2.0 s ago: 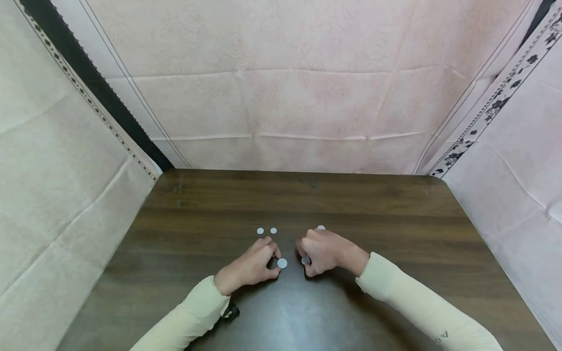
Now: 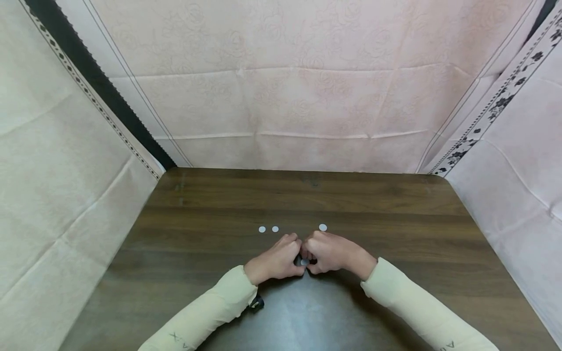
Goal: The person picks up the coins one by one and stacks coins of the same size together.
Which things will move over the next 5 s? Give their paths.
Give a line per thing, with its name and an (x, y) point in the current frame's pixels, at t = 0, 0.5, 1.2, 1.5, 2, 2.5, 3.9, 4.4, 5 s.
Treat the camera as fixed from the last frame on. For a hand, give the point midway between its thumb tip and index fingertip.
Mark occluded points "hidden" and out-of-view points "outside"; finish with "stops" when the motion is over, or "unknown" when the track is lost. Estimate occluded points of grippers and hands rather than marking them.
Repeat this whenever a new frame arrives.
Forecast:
medium silver coin: (322, 227) (322, 227) (322, 227) (322, 227) (322, 227) (321, 227) (320, 233) (319, 242) (317, 253)
right hand: (308, 266) (309, 261) (324, 232) (324, 229) (322, 229) (324, 230) (322, 235) (322, 244) (317, 255)

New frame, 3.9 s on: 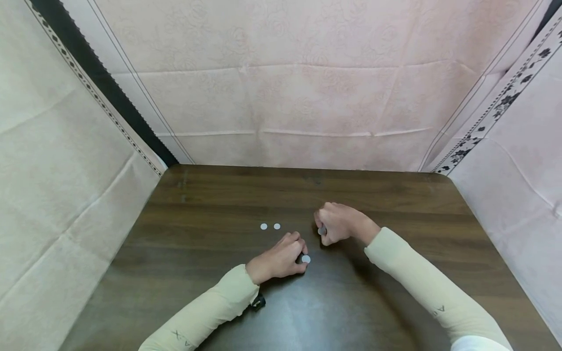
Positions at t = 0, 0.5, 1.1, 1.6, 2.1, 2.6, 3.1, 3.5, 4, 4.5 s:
medium silver coin: (322, 231) (321, 240) (318, 251) (312, 257) (309, 258) stops
right hand: (324, 233) (324, 242) (318, 253) (312, 259) stops

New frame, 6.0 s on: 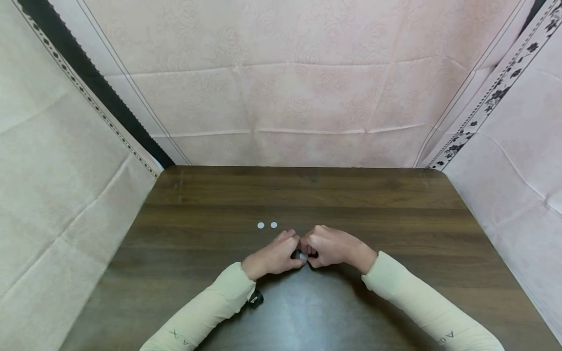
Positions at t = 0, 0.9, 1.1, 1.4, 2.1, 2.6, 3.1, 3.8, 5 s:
small silver coin: (261, 225) (261, 225) (261, 225) (261, 225) (261, 225) (261, 225) (261, 225) (260, 226) (242, 249)
left hand: (300, 257) (275, 236) (264, 231) (256, 226) (258, 227) (258, 227) (258, 228) (258, 228) (239, 251)

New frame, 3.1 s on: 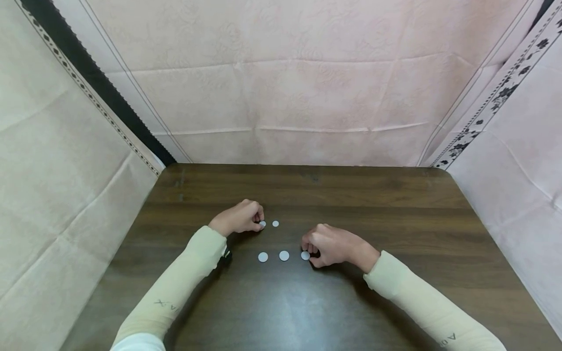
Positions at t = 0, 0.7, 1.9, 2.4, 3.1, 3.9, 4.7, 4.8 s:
small silver coin: (263, 224) (262, 224) (243, 248) (242, 254) stops
left hand: (260, 227) (259, 227) (240, 250) (239, 257) stops
right hand: (307, 257) (307, 257) (306, 256) (307, 256) (306, 256) (291, 231) (277, 224) (276, 224)

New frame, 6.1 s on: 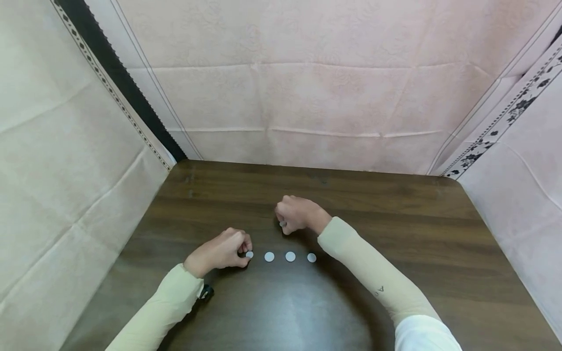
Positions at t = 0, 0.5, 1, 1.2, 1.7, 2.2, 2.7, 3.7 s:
small silver coin: (282, 224) (279, 233) (270, 240) (265, 244) (255, 251) (252, 253) stops
right hand: (284, 226) (280, 236) (271, 243) (266, 247) (261, 252) (258, 255) stops

